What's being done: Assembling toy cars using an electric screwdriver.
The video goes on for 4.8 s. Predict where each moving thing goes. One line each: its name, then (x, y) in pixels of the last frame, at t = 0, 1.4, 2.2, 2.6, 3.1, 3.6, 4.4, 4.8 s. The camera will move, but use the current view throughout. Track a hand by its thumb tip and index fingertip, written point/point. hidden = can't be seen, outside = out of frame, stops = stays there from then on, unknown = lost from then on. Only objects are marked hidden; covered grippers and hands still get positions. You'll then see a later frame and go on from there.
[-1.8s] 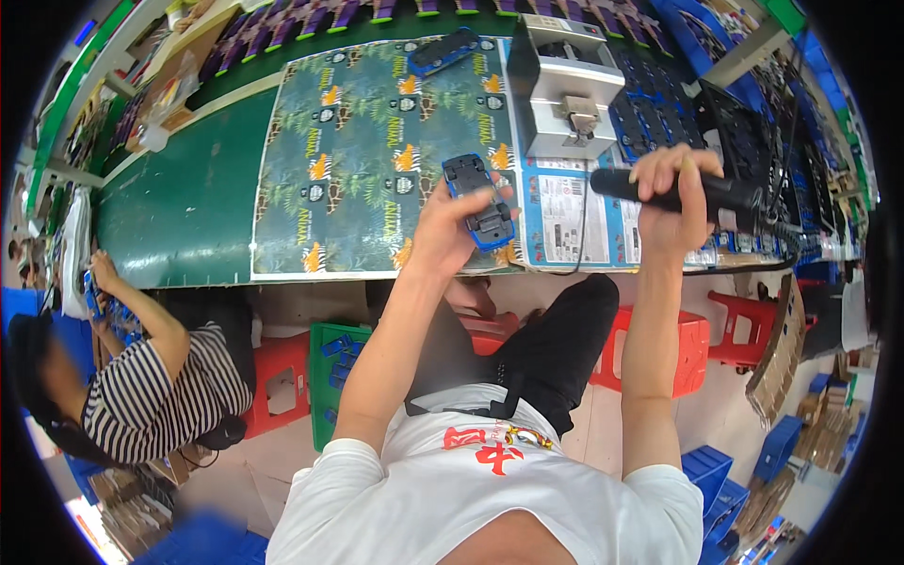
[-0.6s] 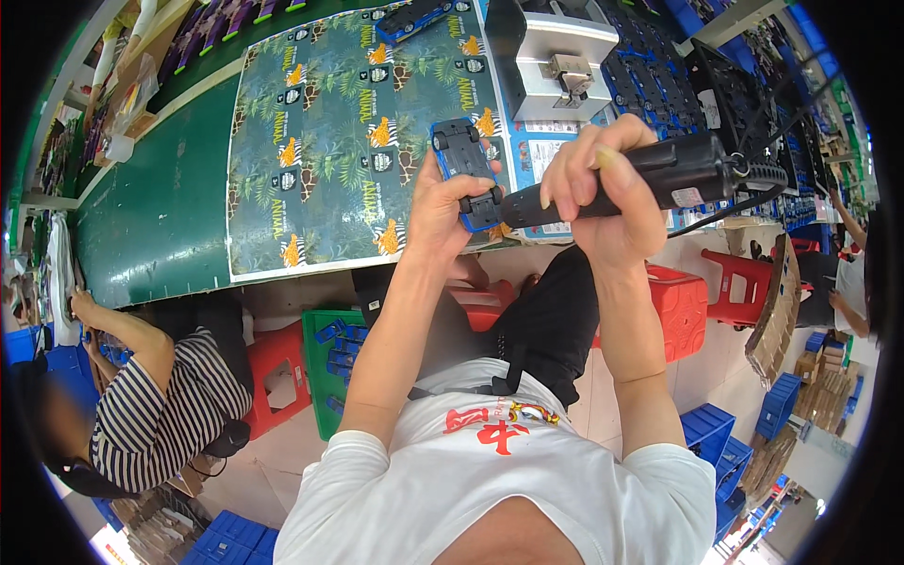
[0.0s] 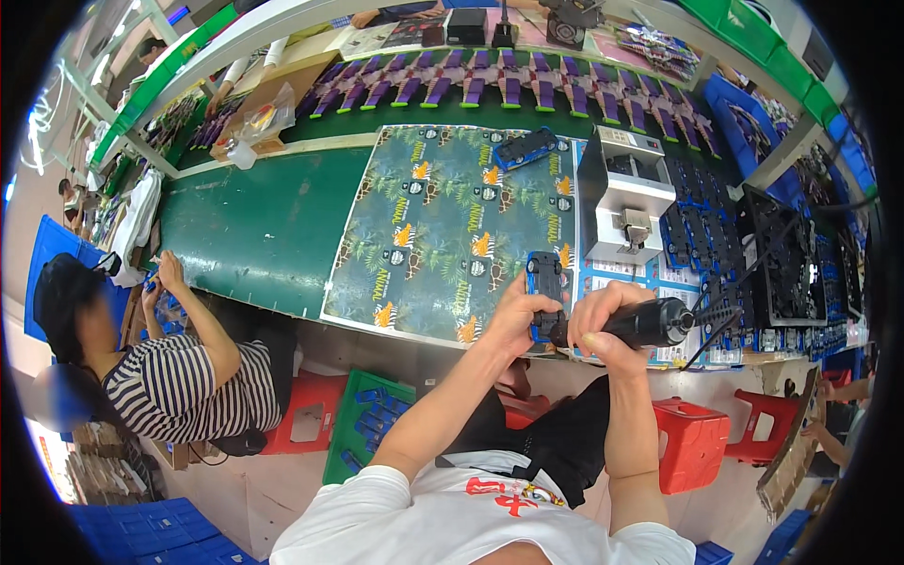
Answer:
black electric screwdriver: (624, 325) (653, 331) (661, 330) (688, 339) (719, 344) (753, 373) (753, 389) (703, 318)
blue toy car: (547, 297) (248, 234) (248, 234) (248, 234) (248, 234) (248, 234) hidden hidden
blue toy car: hidden hidden hidden hidden hidden hidden (684, 333) (539, 299)
left hand: (556, 305)/(555, 271) (392, 286)/(371, 254) (383, 283)/(368, 266) (454, 303)/(451, 301) (581, 347)/(578, 344) (651, 344)/(652, 332) (695, 336)/(687, 306) (526, 259)/(547, 277)
right hand: (589, 336)/(599, 329) (683, 302)/(682, 308) (668, 302)/(673, 309) (683, 308)/(687, 311) (703, 313)/(710, 317) (731, 356)/(736, 354) (751, 376)/(750, 372) (713, 297)/(717, 298)

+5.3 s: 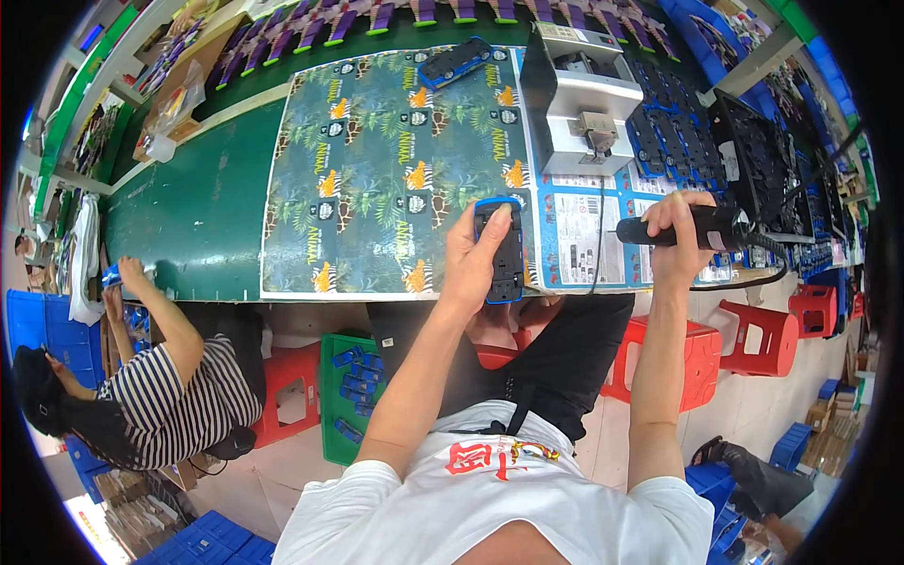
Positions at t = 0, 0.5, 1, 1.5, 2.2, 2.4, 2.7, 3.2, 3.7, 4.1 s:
black electric screwdriver: (684, 229) (695, 201) (695, 201) (695, 201) (703, 199) (708, 192) (709, 126) (681, 143) (629, 183) (615, 174)
blue toy car: (499, 250) (538, 260) (538, 269) (483, 244) (494, 241) (497, 243) (505, 245) stops
left hand: (501, 213)/(512, 216) (556, 269)/(549, 242) (545, 275)/(545, 253) (452, 208)/(472, 201) (482, 199)/(497, 206) (495, 201)/(504, 206) (512, 205)/(516, 205) (518, 211)/(519, 204) (525, 213)/(527, 209) (527, 216)/(528, 209)
right hand: (675, 201)/(680, 203) (686, 270)/(723, 256) (547, 286)/(552, 235) (505, 281)/(507, 261) (710, 187)/(724, 168) (701, 162)/(696, 160) (683, 88)/(684, 95) (657, 102)/(657, 115) (612, 162)/(615, 171) (603, 169)/(610, 177)

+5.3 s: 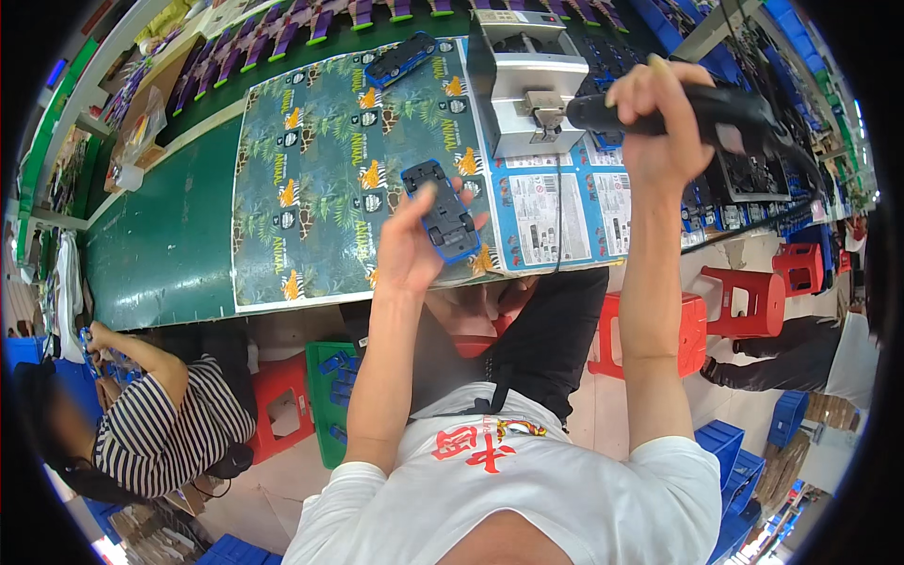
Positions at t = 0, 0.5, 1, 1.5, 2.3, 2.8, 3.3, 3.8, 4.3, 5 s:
black electric screwdriver: (671, 114) (606, 76) (555, 215) (530, 224) (592, 270) (659, 211) (657, 204) (658, 207) stops
blue toy car: (441, 210) (438, 210) (444, 209) (449, 209) (452, 192) (353, 169) (373, 183) (377, 190) (382, 189) (213, 209)
left hand: (426, 191)/(437, 175) (453, 216)/(434, 176) (460, 213)/(441, 175) (459, 209)/(446, 175) (473, 181)/(464, 158) (286, 143)/(357, 124) (349, 158)/(380, 147) (325, 155)/(382, 149) (403, 239)/(388, 166) (237, 226)/(195, 193)
right hand: (651, 79)/(656, 79) (564, 54)/(578, 68) (554, 201)/(559, 196) (484, 251)/(512, 233) (635, 257)/(623, 221) (641, 187)/(654, 186) (629, 176)/(640, 180) (632, 178)/(643, 181) (645, 179)/(653, 184) (640, 182)/(648, 186)

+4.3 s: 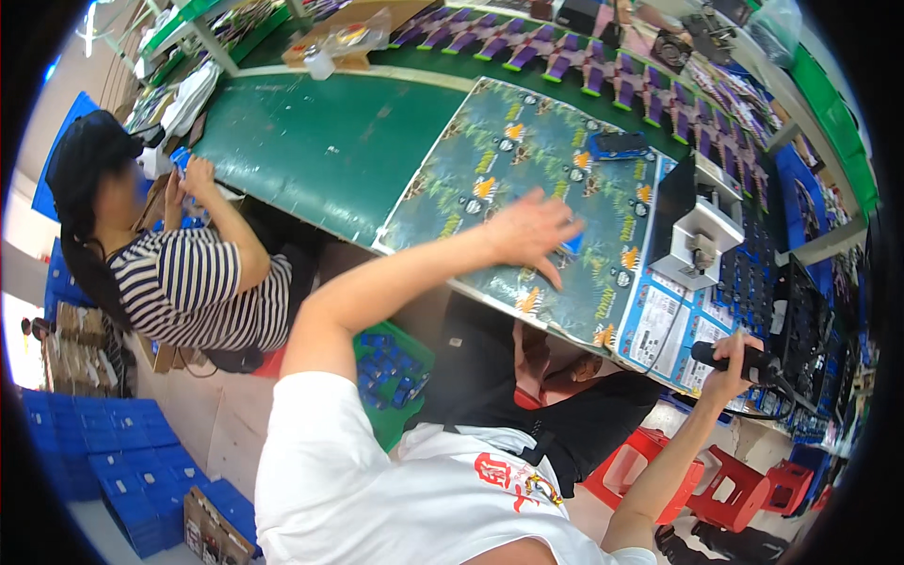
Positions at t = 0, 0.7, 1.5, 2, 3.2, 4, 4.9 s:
black electric screwdriver: (737, 362) (736, 361) (734, 355) (737, 359) (743, 339) (743, 339) (756, 341)
blue toy car: (559, 236) (401, 150) (496, 218) (514, 233) (496, 249) (371, 425) hidden
left hand: (551, 283)/(574, 222) (412, 179)/(394, 126) (443, 182)/(513, 203) (457, 193)/(532, 214) (448, 207)/(512, 236) (382, 422)/(374, 437) (546, 330)/(551, 321)
right hand: (736, 337)/(739, 343) (732, 337)/(735, 343) (736, 334)/(742, 332) (725, 352)/(744, 343) (557, 299)/(572, 272) (571, 286)/(578, 267) (771, 329)/(779, 323)

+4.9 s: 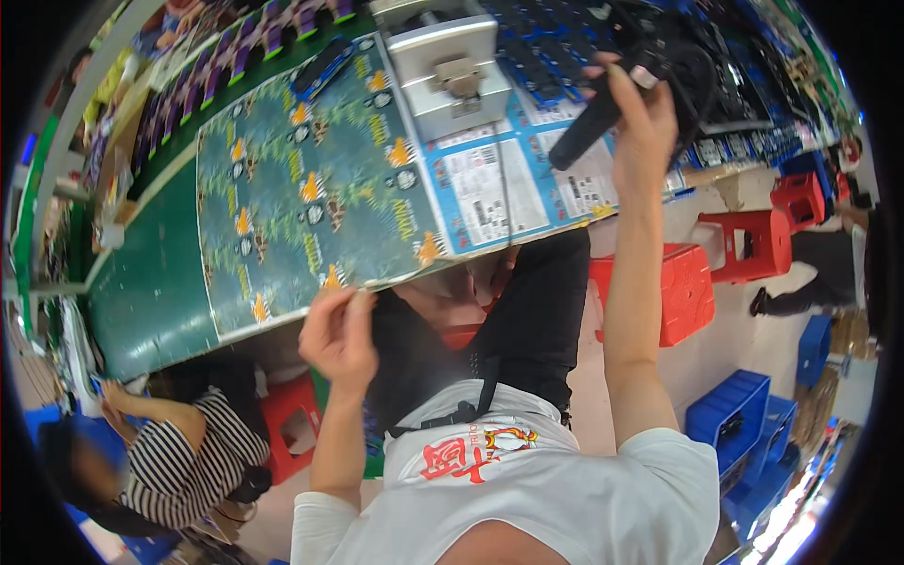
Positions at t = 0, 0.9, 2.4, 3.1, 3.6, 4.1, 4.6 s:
black electric screwdriver: (607, 109) (750, 230) (492, 21) (479, 22) (497, 110) (489, 162) (486, 176)
blue toy car: hidden (615, 153) (426, 234) stops
left hand: (360, 300)/(355, 289) (620, 145)/(599, 125) (428, 193)/(436, 189) (432, 196)/(438, 189) (434, 193)/(438, 185) (440, 196)/(441, 187) (441, 197)/(440, 182)
right hand: (618, 81)/(627, 66) (749, 214)/(746, 207) (431, 10)/(446, 20) outside/(454, 9) (536, 63)/(498, 76) (427, 172)/(445, 150) (419, 213)/(440, 167)

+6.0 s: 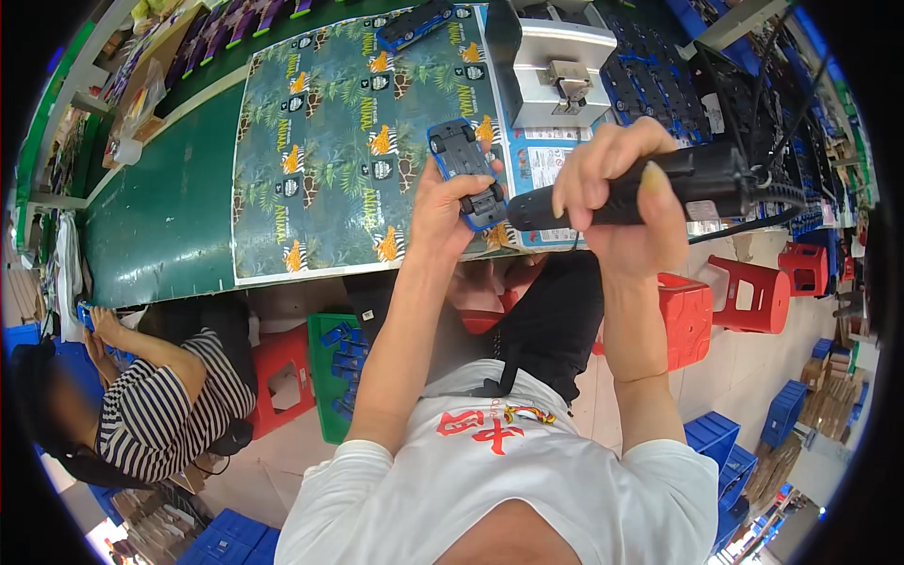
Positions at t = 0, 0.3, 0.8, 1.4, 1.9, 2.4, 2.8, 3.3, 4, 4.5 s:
black electric screwdriver: (629, 191) (616, 184) (598, 181) (602, 208) (641, 245) (677, 196) (678, 183) (739, 245) (791, 302) (712, 199)
blue toy car: (468, 175) (462, 166) (462, 158) (482, 160) (504, 180) (311, 169) (126, 237) (98, 256) stops
blue toy car: hidden hidden hidden hidden hidden hidden hidden hidden (712, 189) (544, 237)
left hand: (488, 182)/(469, 138) (487, 181)/(468, 140) (489, 183)/(471, 143) (483, 180)/(475, 144) (453, 154)/(476, 139) (433, 198)/(419, 121) (268, 237)/(216, 188) (626, 204)/(630, 182) (718, 183)/(699, 164) (550, 198)/(556, 200)
right hand: (659, 182)/(613, 171) (610, 177)/(582, 162) (545, 194)/(555, 188) (536, 245)/(545, 207) (601, 318)/(587, 243) (697, 192)/(683, 176) (699, 165)/(686, 163) (745, 244)/(734, 226) (792, 320)/(780, 280) (718, 175)/(716, 174)

